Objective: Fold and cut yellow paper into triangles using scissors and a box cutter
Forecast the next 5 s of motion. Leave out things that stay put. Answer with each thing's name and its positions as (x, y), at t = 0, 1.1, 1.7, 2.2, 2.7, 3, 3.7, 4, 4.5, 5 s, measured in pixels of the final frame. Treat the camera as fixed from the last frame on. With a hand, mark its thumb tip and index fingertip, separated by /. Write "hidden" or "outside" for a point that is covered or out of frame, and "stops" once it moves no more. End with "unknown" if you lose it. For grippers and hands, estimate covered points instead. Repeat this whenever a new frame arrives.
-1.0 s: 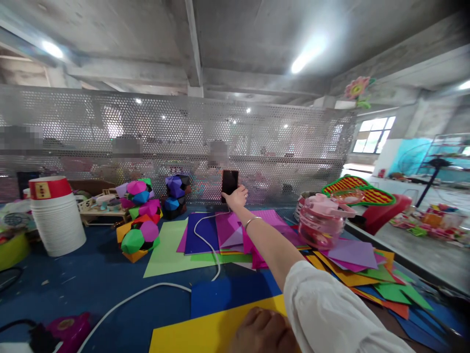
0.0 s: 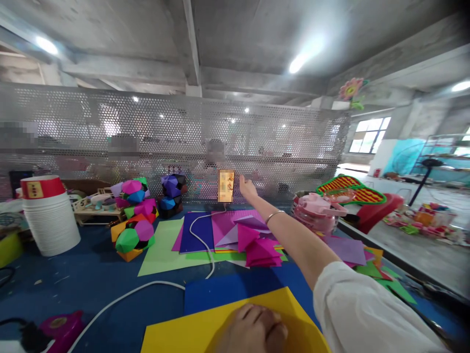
yellow paper sheet: (224, 322) outside outside outside outside outside outside outside outside outside
left hand: (281, 338)/(281, 329) outside/(292, 338) outside outside outside outside outside outside outside outside
right hand: (239, 183)/(243, 180) outside/(379, 347) outside unknown

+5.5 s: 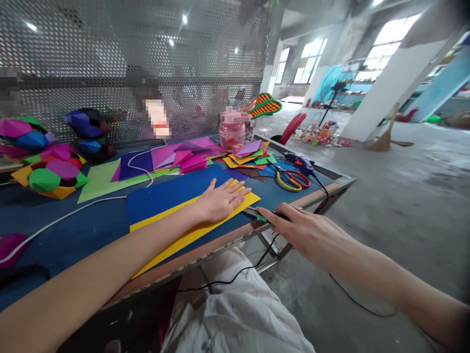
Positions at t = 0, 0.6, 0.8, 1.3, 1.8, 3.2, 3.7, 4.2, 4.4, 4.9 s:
black and green box cutter: (268, 217) (263, 230) (262, 236) (255, 244) (253, 247) (241, 246) (239, 253) (232, 253) (231, 259) (228, 258)
left hand: (245, 198)/(251, 190) (245, 202)/(252, 193) (245, 202)/(252, 193) (246, 202)/(252, 192) (218, 219)/(233, 210) (218, 218)/(229, 205) (218, 219)/(229, 206) unknown
right hand: (297, 229)/(260, 209) (296, 249)/(257, 223) (295, 255)/(256, 228) (290, 263)/(250, 236) (271, 267)/(246, 237) (261, 268)/(231, 239) (256, 277)/(229, 248) (247, 279)/(220, 247) (246, 285)/(219, 253) (242, 283)/(216, 252)

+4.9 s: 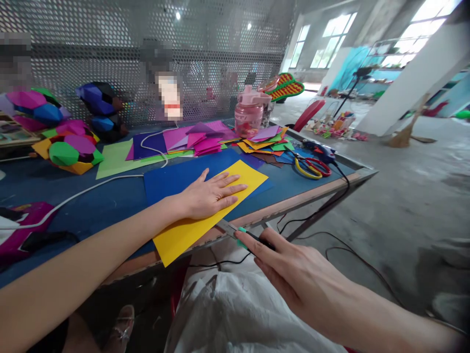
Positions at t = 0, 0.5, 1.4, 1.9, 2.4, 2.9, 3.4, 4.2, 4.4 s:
yellow paper sheet: (211, 205) (214, 199) (215, 199) (217, 199) (219, 194) stops
black and green box cutter: (249, 238) (257, 224) (254, 235) (254, 234) (255, 225) (255, 224) (253, 232) (249, 237) (250, 242)
left hand: (239, 198)/(247, 187) (235, 202)/(246, 190) (234, 206)/(246, 192) (219, 233)/(234, 196) (221, 230)/(239, 194) (222, 236)/(237, 197) unknown
right hand: (264, 262)/(237, 231) (273, 244)/(245, 216) (269, 259)/(244, 233) (273, 263)/(243, 230) (268, 249)/(243, 219) (268, 246)/(243, 215) (268, 255)/(240, 225) (265, 262)/(238, 230) (265, 264)/(238, 233)

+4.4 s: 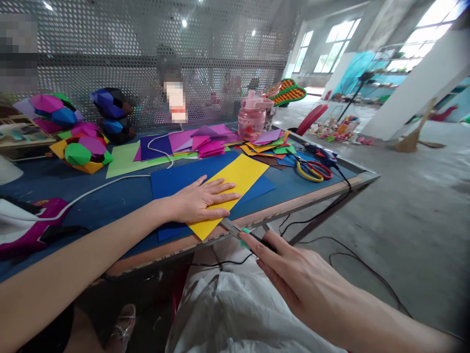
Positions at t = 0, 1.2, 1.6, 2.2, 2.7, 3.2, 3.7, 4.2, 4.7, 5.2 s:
yellow paper sheet: (224, 193) hidden hidden (221, 194) (201, 186) (193, 180) (189, 174) (189, 172) (187, 168) (189, 163)
black and green box cutter: (251, 238) (233, 244) (234, 250) (267, 238) (274, 153) stops
right hand: (265, 260)/(240, 231) (256, 279)/(224, 246) (254, 279)/(222, 245) (296, 262)/(255, 232) (278, 165)/(274, 151) (229, 192)/(219, 174) (224, 176)/(224, 182) (219, 172)/(219, 175) (222, 165)/(214, 164) (231, 159)/(209, 152)

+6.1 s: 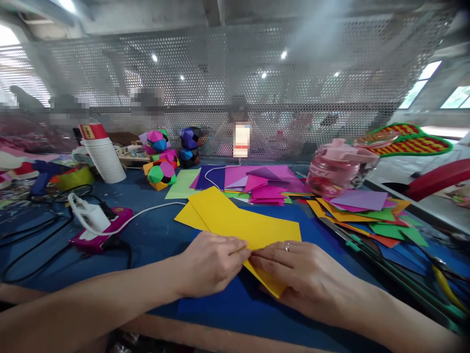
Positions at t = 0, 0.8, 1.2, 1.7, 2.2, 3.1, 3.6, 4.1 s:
yellow paper sheet: (239, 230) (235, 218) (243, 218) (240, 216) (240, 206) (240, 210) (250, 191) (253, 191)
left hand: (246, 264)/(254, 254) (192, 198)/(187, 202) (195, 203)/(197, 193) (191, 188)/(196, 193) (201, 195)/(199, 189) (196, 189)/(197, 189) (194, 171)/(192, 173) (196, 175)/(188, 165)
right hand: (274, 276)/(249, 266) (291, 239)/(262, 224) (297, 233)/(265, 213) (290, 240)/(261, 228) (308, 233)/(271, 216) (285, 239)/(266, 218) (296, 210)/(287, 208) (301, 196)/(299, 194)

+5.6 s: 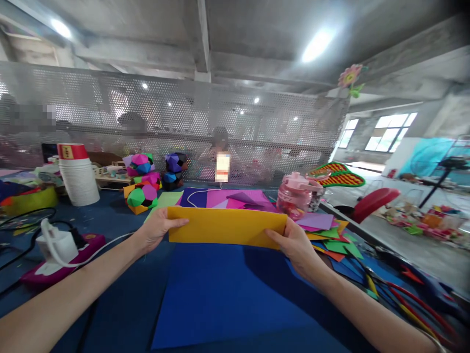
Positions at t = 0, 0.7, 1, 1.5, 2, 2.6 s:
yellow paper sheet: (226, 227) (225, 230) (228, 239) (231, 255) (228, 255) (223, 277)
left hand: (193, 222)/(192, 214) (192, 221)/(193, 213) (192, 224)/(194, 216) (195, 230)/(198, 221) (196, 225)/(197, 222) (202, 242)/(203, 231)

